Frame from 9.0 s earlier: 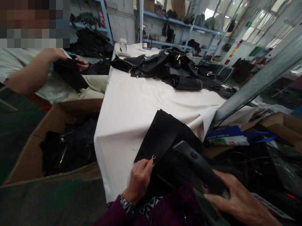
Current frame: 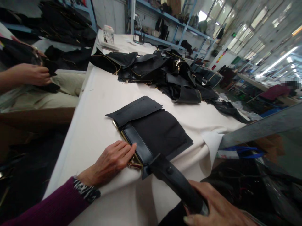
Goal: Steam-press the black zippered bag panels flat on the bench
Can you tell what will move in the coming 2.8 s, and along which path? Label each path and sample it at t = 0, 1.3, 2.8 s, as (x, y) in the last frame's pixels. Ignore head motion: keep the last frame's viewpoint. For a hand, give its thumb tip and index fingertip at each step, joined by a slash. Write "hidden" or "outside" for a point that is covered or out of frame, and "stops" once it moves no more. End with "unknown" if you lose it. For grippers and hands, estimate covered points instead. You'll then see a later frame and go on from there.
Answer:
black handheld steam iron: hidden (200, 157) (170, 149)
left hand: (131, 152)/(139, 147) (153, 149)/(162, 141) (128, 119)/(130, 122)

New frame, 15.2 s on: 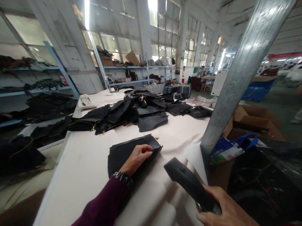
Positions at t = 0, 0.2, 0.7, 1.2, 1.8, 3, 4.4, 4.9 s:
black handheld steam iron: (188, 181) (183, 179) (180, 168) (175, 179) (211, 183) (233, 217) hidden hidden
black zippered bag panel: (128, 157) (138, 174) (143, 188) (142, 188) (141, 187) (132, 163) (137, 173) (137, 173)
left hand: (153, 152)/(154, 151) (150, 153)/(151, 152) (153, 164)/(154, 161) (152, 164)/(152, 160) (145, 161)/(145, 156) (152, 194)/(160, 185) outside (106, 189)/(112, 181)
right hand: (200, 214)/(192, 192) (196, 217)/(190, 203) (183, 195)/(186, 193) (185, 218)/(184, 212) (221, 222)/(224, 222) outside unknown

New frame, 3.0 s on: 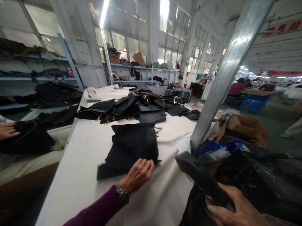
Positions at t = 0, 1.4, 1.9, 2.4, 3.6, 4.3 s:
black handheld steam iron: (199, 175) hidden hidden (171, 154) (161, 192) (184, 166)
black zippered bag panel: (132, 149) (135, 159) (135, 159) (131, 163) (139, 213) (133, 175)
left hand: (148, 166)/(155, 162) (128, 210)/(134, 199) (118, 154)/(121, 151) (140, 130)/(140, 135) (124, 193)/(130, 173) (98, 180)/(98, 175)

